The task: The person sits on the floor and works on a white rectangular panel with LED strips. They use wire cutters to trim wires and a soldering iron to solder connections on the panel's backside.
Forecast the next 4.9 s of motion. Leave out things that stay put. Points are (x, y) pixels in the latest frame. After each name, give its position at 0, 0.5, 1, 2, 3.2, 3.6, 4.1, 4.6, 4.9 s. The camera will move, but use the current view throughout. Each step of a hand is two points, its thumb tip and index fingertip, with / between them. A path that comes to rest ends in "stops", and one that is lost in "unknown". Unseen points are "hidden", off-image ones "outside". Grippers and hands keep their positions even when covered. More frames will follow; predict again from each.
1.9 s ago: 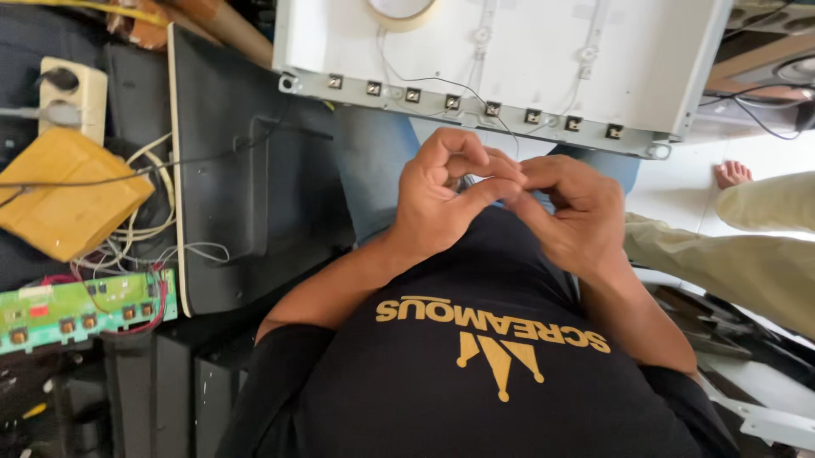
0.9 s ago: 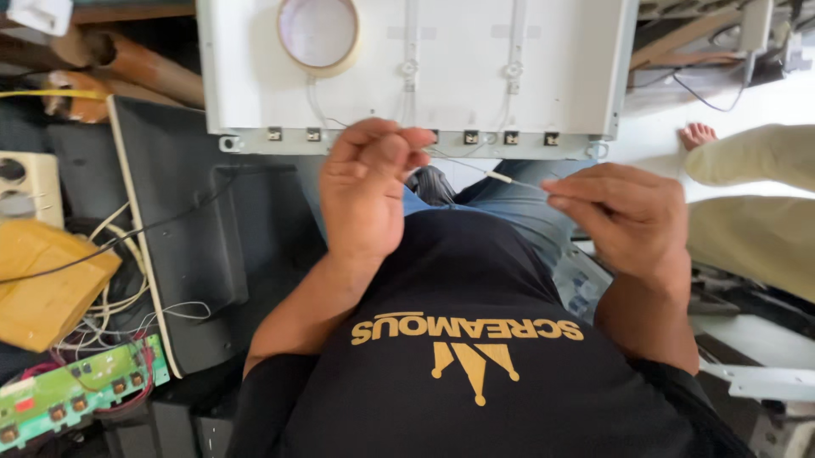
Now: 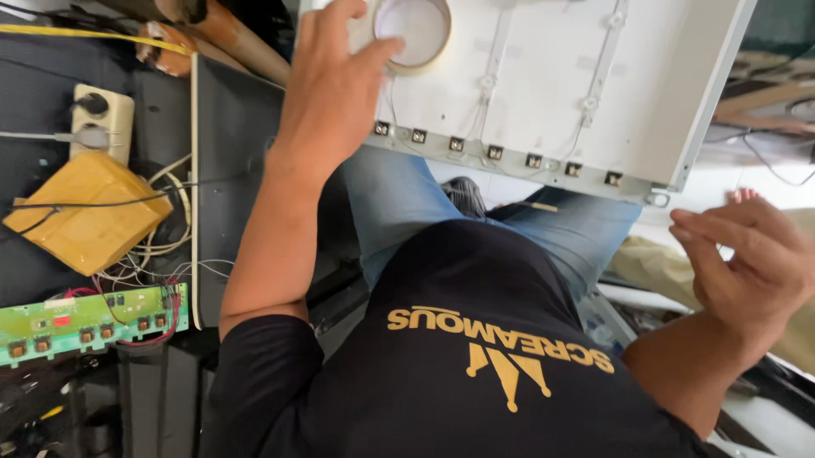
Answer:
thin grey wire with taped splice: (541, 206) (572, 191) (638, 220) (637, 219) (574, 140) (570, 139) (571, 130) stops
right hand: (677, 222)/(687, 227) (796, 265)/(772, 265) (812, 281)/(783, 293) (729, 255)/(732, 269) (653, 137)/(660, 133) (647, 145)/(644, 141) (648, 148)/(662, 146) (633, 139)/(640, 137) (781, 151)/(782, 139)

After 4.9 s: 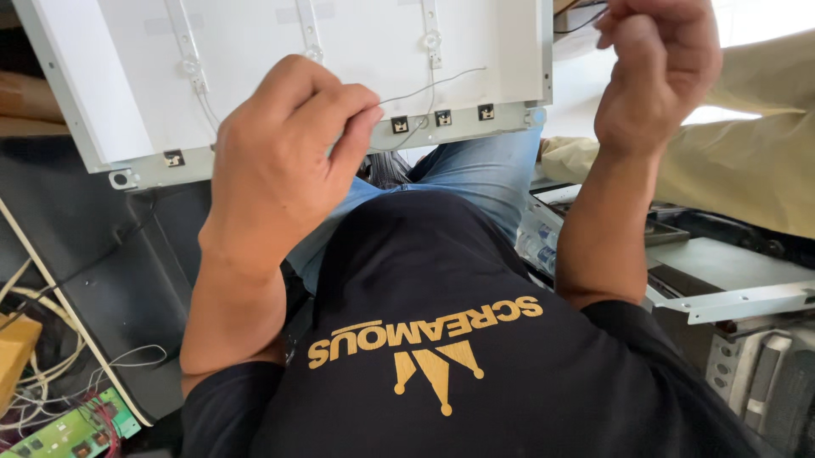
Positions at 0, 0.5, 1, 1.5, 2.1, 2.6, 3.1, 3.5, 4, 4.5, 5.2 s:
thin grey wire with taped splice: (414, 92) (460, 98) (449, 96) (415, 115) (379, 115) (383, 139) (342, 160) (348, 170) (343, 168) (346, 168) (389, 149)
left hand: (362, 106)/(367, 116) (440, 121)/(436, 108) (401, 125)/(434, 119) (369, 153)/(411, 138) (271, 154)/(301, 158) (286, 151)/(300, 146) (243, 160)/(268, 157) (216, 148)/(237, 147) (220, 161)/(249, 160) (199, 166)/(224, 170) (216, 195)/(234, 181)
right hand: (635, 28)/(632, 15) (468, 98)/(465, 85) (485, 106)/(480, 99) (493, 97)/(501, 61) (590, 85)/(596, 62) (476, 97)/(470, 103) (489, 118)/(467, 139) (494, 129)/(490, 130) (488, 124)/(476, 146) (490, 125)/(475, 141) (496, 124)/(487, 126)

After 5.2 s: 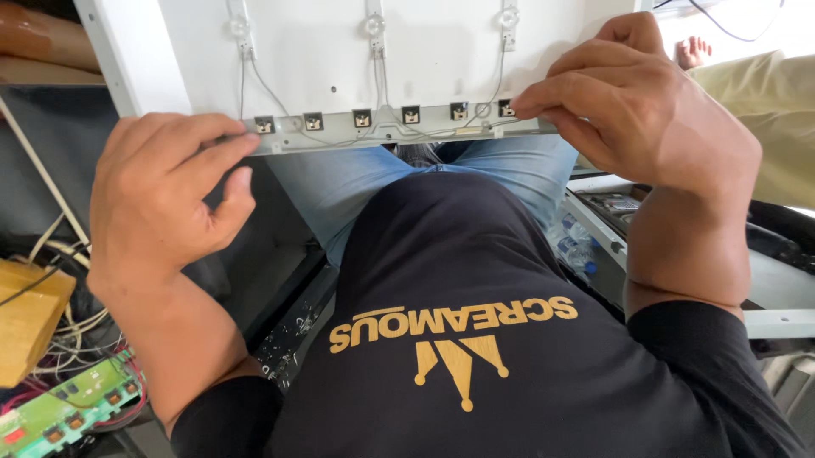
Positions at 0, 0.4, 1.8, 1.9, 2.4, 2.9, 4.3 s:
thin grey wire with taped splice: (420, 136) (401, 135) (569, 66) (563, 66) (502, 92) (502, 92) hidden
left hand: (235, 168)/(254, 154) (237, 165)/(235, 146) (481, 77)/(513, 77) (466, 85)/(504, 82) (482, 117)/(481, 73) (486, 143)/(499, 116) (518, 186)/(492, 136)
right hand: (537, 110)/(527, 113) (541, 102)/(529, 118) (508, 91)/(517, 75) (504, 93)/(516, 96) (504, 89)/(505, 73) (555, 103)/(531, 93) (574, 52)/(532, 20)

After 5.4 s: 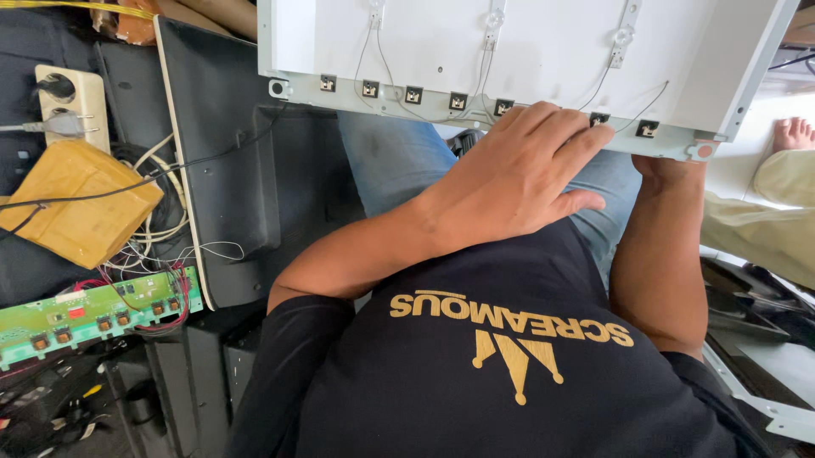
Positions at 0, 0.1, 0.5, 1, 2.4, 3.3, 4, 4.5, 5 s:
thin grey wire with taped splice: (630, 122) (629, 121) (619, 130) (581, 104) stops
left hand: (605, 214)/(604, 141) (603, 218)/(611, 137) (587, 208)/(585, 136) (317, 112)/(363, 100) (325, 103)/(356, 94) (601, 96)/(628, 60) (596, 107)/(618, 74) (599, 108)/(620, 66) (622, 89)/(639, 39)
right hand: (707, 93)/(664, 60) (698, 100)/(656, 66) (702, 92)/(669, 57) (708, 159)/(680, 58) (735, 90)/(705, 38) (638, 104)/(657, 107) (670, 127)/(673, 129) (645, 107)/(667, 90) (633, 116)/(655, 76)

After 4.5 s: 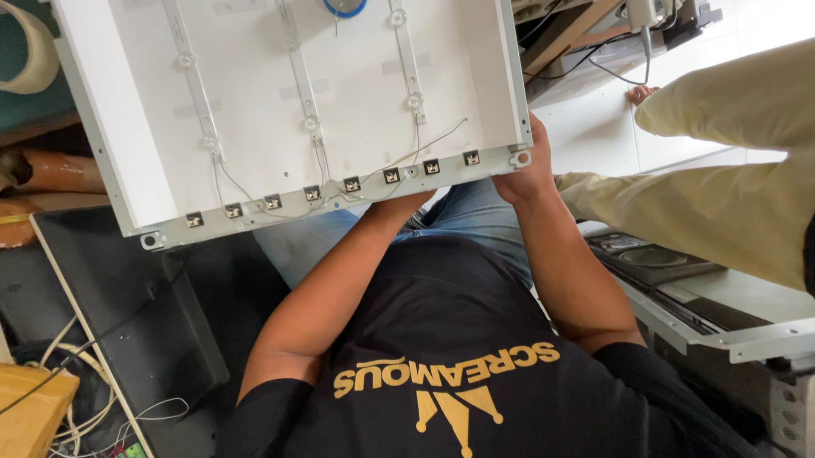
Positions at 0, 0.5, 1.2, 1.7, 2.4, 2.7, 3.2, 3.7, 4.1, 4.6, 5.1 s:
left hand: (454, 150)/(451, 117) (462, 132)/(450, 95) (456, 106)/(445, 72) (465, 108)/(457, 78) (455, 146)/(461, 129) (411, 139)/(438, 108) (440, 138)/(454, 121) (397, 125)/(415, 84) (470, 126)/(443, 81) (476, 116)/(498, 95) (473, 126)/(469, 99)
right hand: (480, 141)/(488, 123) (477, 150)/(477, 116) (493, 133)/(505, 114) (502, 119)/(504, 110) (489, 134)/(494, 105) (490, 142)/(488, 110) (485, 136)/(487, 117) (475, 139)/(471, 115) (483, 152)/(480, 138) (495, 141)/(486, 128) (509, 167)/(505, 174)

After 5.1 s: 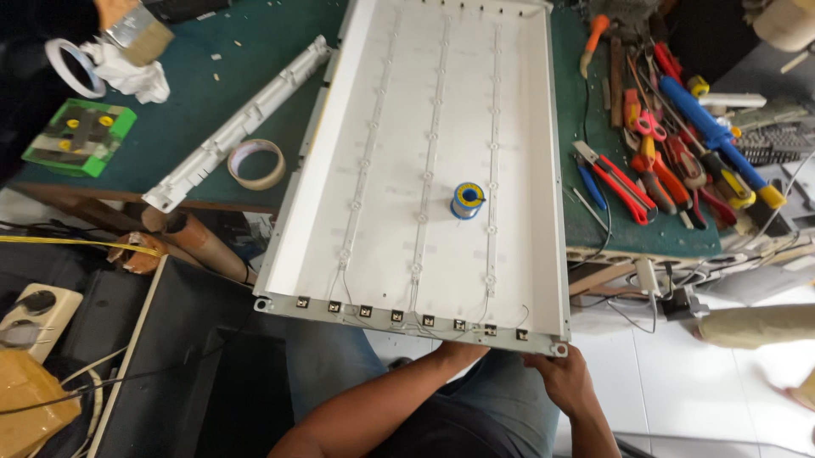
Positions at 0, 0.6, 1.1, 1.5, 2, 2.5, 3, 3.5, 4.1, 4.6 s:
thin grey wire with taped splice: (474, 326) (474, 326) (489, 307) (500, 293) (500, 328) (495, 349) (499, 340) (498, 339) (479, 349) (479, 354)
left hand: (510, 321)/(511, 300) (499, 288)/(521, 262) (485, 455)/(507, 437) (484, 323)/(496, 297) (495, 334)/(504, 334) (500, 362)/(501, 352) (514, 379)/(504, 343) (483, 350)/(501, 348) (481, 347)/(487, 337) (485, 356)/(492, 341)
right hand: (532, 365)/(528, 369) (530, 333)/(513, 323) (544, 357)/(537, 346) (536, 348)/(532, 331) (524, 342)/(515, 337) (510, 329)/(508, 327) (500, 330)/(504, 315) (518, 333)/(520, 326) (534, 330)/(521, 320) (531, 329)/(530, 306)

